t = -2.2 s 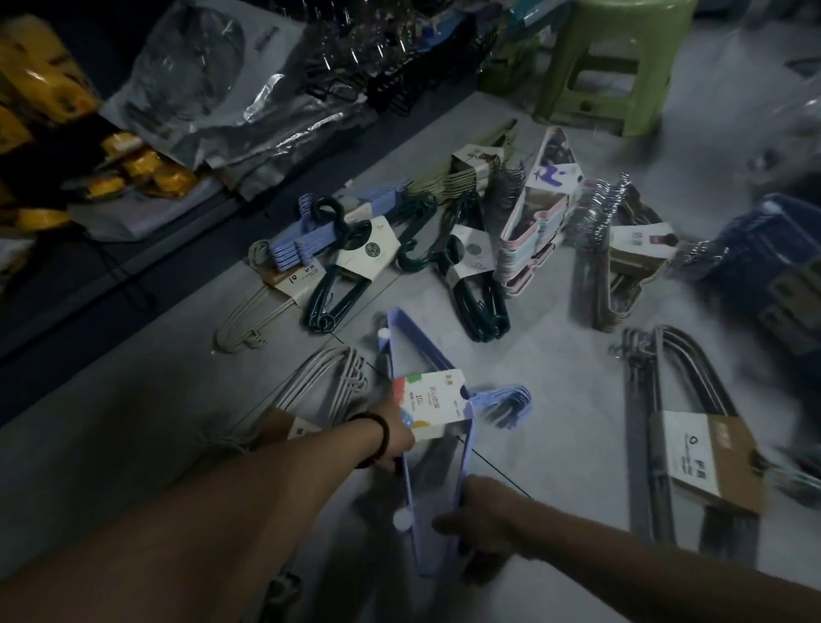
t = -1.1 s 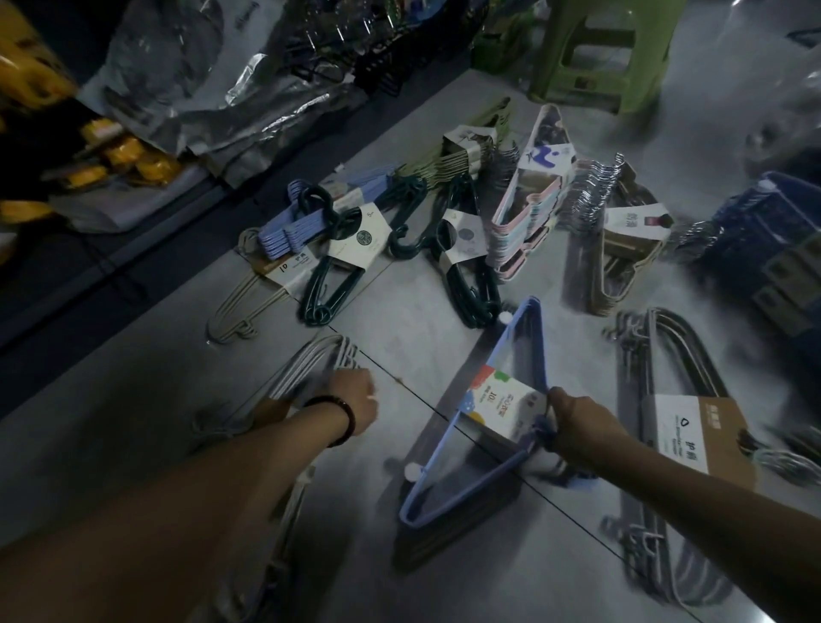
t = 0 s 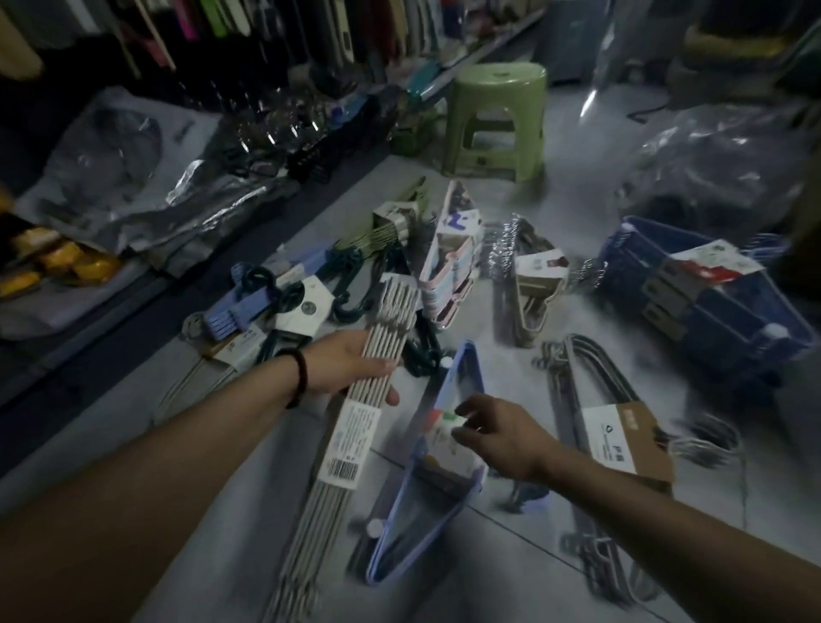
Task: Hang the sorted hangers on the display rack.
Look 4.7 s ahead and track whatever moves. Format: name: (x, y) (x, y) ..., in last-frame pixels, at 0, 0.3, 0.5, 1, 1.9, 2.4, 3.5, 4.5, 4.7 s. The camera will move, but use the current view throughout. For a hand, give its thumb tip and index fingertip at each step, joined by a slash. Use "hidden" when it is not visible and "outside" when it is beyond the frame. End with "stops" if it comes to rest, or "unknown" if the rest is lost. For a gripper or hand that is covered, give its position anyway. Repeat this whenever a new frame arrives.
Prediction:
light blue hanger bundle with colorful label: (443, 456) (467, 470) (467, 470) (467, 470) (467, 470) (467, 470) (431, 439) (439, 449) (439, 449)
gray hanger bundle with brown and white label: (349, 441) (462, 407) (508, 409) (629, 393) (643, 431) (641, 437) (614, 426) stops
dark green hanger bundle with white label: (305, 308) (305, 308) (305, 308) (305, 308) (305, 308) (305, 308) (299, 304) (328, 335) (322, 382)
left hand: (396, 364)/(395, 371) (474, 276)/(482, 300) (494, 260)/(505, 296) (580, 313)/(603, 366) (621, 429)/(599, 394) (550, 426)/(539, 411) (294, 366)/(281, 377) (271, 441)/(285, 427) (294, 487)/(309, 469)
right hand: (452, 430)/(459, 412) (503, 368)/(508, 349) (565, 387)/(568, 371) (708, 378)/(697, 394) (737, 417)/(744, 434) (668, 405)/(688, 388) (384, 440)/(400, 414) (373, 341)/(380, 353) (350, 389)/(364, 370)

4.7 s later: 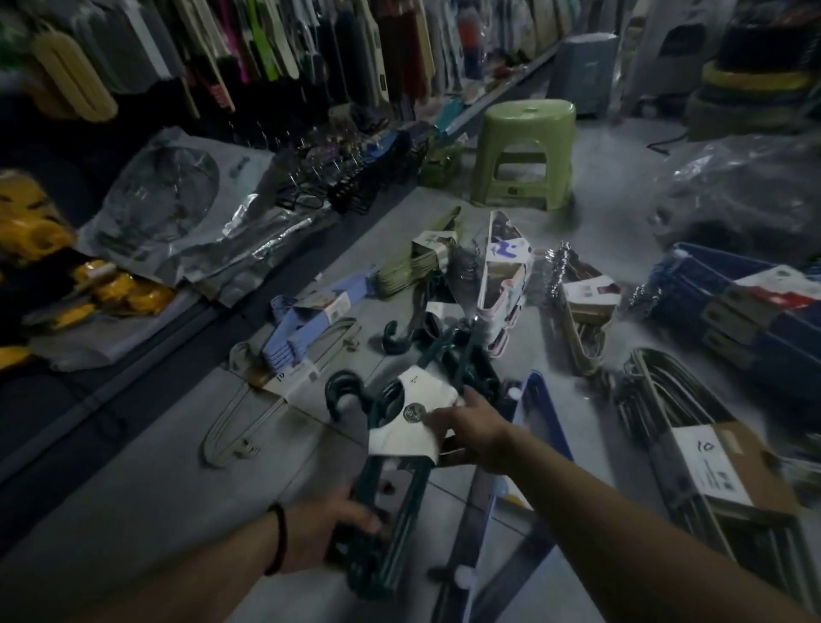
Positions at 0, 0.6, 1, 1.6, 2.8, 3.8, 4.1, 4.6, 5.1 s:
dark green hanger bundle with white label: (410, 416) (383, 444) (384, 439) (392, 465) (420, 464) stops
dark green hanger bundle with white label: (445, 315) (445, 315) (448, 327) (447, 325) (403, 349) (410, 440) (422, 443) stops
light blue hanger bundle with colorful label: (317, 315) (317, 315) (317, 315) (317, 315) (317, 315) (317, 315) (317, 315) (309, 306) (316, 294)
left hand: (388, 531)/(390, 510) (382, 515)/(378, 513) (409, 471)/(372, 425) (412, 511)/(381, 455) (294, 342)/(326, 330) (333, 442)/(344, 419) (342, 419)/(340, 401) (294, 364)/(280, 344) (296, 323)/(293, 315)
right hand: (426, 422)/(436, 401) (470, 425)/(475, 403) (478, 418)/(484, 376) (437, 395)/(446, 386) (407, 348)/(429, 339) (416, 468)/(432, 475) (428, 465)/(448, 463) (395, 452)/(412, 407) (373, 423)/(381, 393)

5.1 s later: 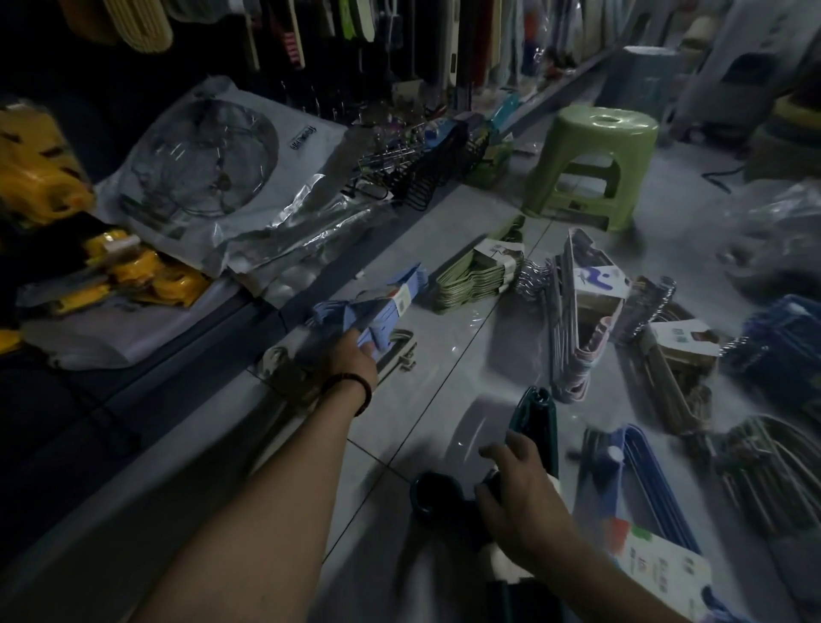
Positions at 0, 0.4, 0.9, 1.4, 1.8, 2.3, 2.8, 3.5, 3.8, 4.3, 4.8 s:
light blue hanger bundle with colorful label: (385, 306) (491, 232) outside outside (819, 456) (742, 509) (702, 573) (678, 581) (687, 568) stops
gray hanger bundle with brown and white label: (321, 392) (321, 392) (321, 392) (321, 392) (321, 392) (321, 392) (321, 392) (321, 392) (321, 392) (341, 399) (346, 383)
left hand: (365, 340)/(357, 328) (443, 318)/(438, 325) outside/(780, 489) outside (736, 366)/(685, 336) (686, 428)/(666, 441) (703, 545)/(670, 534) (633, 533)/(637, 526) (392, 440)/(388, 445) (341, 488)/(302, 454) (348, 449)/(317, 436)
right hand: (475, 487)/(478, 446) (580, 356)/(581, 338) outside/(787, 335) outside (746, 490)/(737, 409) outside outside (736, 522)/(741, 535) (562, 492)/(571, 494) (508, 492)/(511, 495) (517, 465)/(523, 469)

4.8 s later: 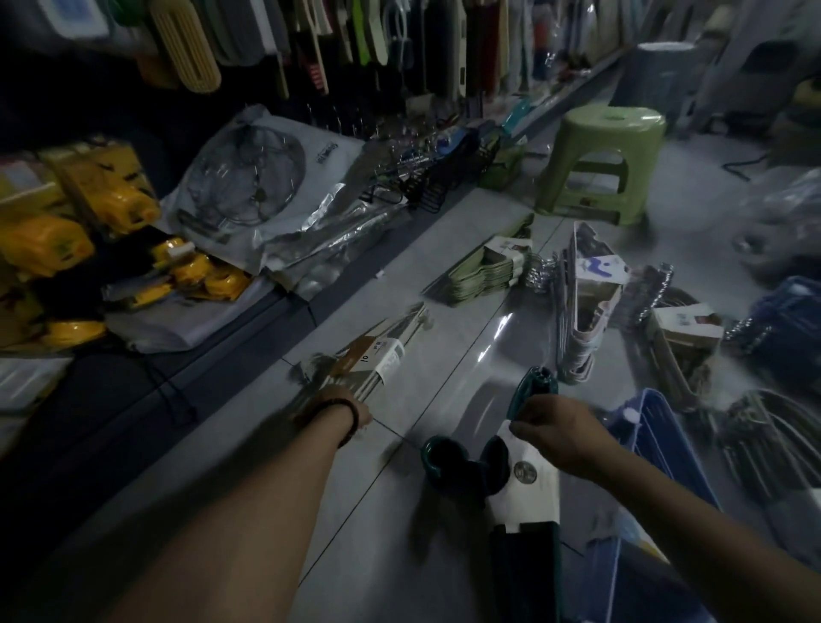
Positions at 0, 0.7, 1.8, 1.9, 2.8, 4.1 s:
gray hanger bundle with brown and white label: (366, 364) (693, 257) outside outside outside outside
left hand: (368, 418)/(342, 409) (708, 343)/(701, 358) outside outside outside (540, 406)/(558, 409)
right hand: (510, 424)/(516, 428) (801, 297)/(764, 319) outside outside outside (657, 409)/(657, 422)

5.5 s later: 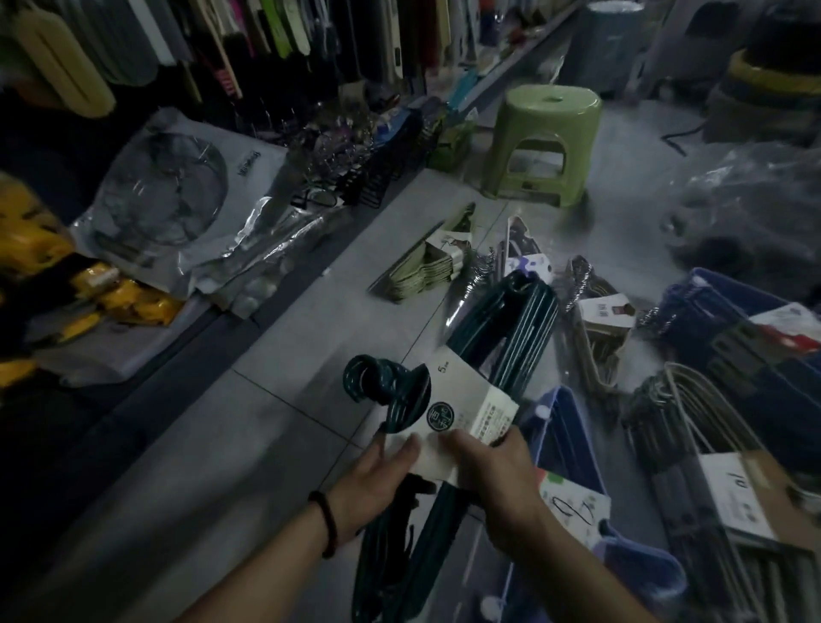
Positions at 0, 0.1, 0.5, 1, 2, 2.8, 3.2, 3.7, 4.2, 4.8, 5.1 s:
dark green hanger bundle with white label: (464, 430) (470, 421) hidden hidden hidden outside outside outside outside outside outside
dark green hanger bundle with white label: (445, 416) (441, 405) hidden hidden hidden outside outside outside outside outside outside
left hand: (425, 431)/(428, 442) (400, 409)/(411, 449) unknown
right hand: (439, 440)/(448, 427) (433, 423)/(463, 410) unknown

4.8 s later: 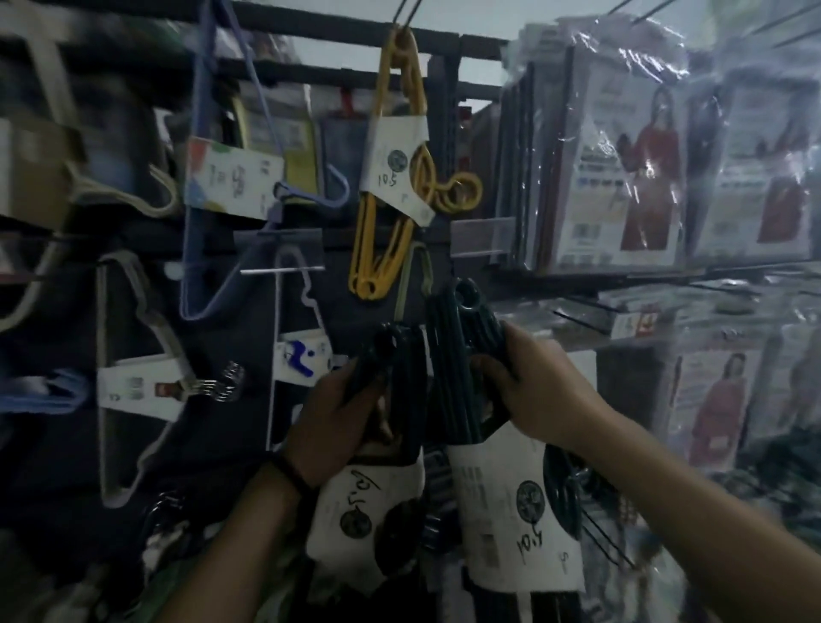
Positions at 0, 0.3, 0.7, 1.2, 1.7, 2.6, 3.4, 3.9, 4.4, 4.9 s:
dark green hanger bundle with white label: (516, 507) (521, 432) (511, 283) (469, 71) (460, 115) (463, 126) (403, 206) (403, 206) (403, 206) hidden
dark green hanger bundle with white label: (366, 514) (359, 456) (367, 344) (307, 191) (358, 203) (379, 188) (380, 183) (451, 123) (437, 136) (431, 165)
left hand: (385, 369)/(385, 402) (388, 289)/(394, 302) (438, 172)/(436, 181) (376, 10)/(389, 25) (418, 29)/(413, 47) (425, 26)/(432, 38) outside/(402, 15) outside (429, 41)/outside (416, 122)/(426, 29)
right hand: (481, 355)/(481, 355) (480, 296)/(480, 294) (482, 146)/(501, 166) outside (471, 7)/(486, 4) (464, 25)/(476, 35) outside outside (483, 6)/outside (446, 86)/(457, 56)

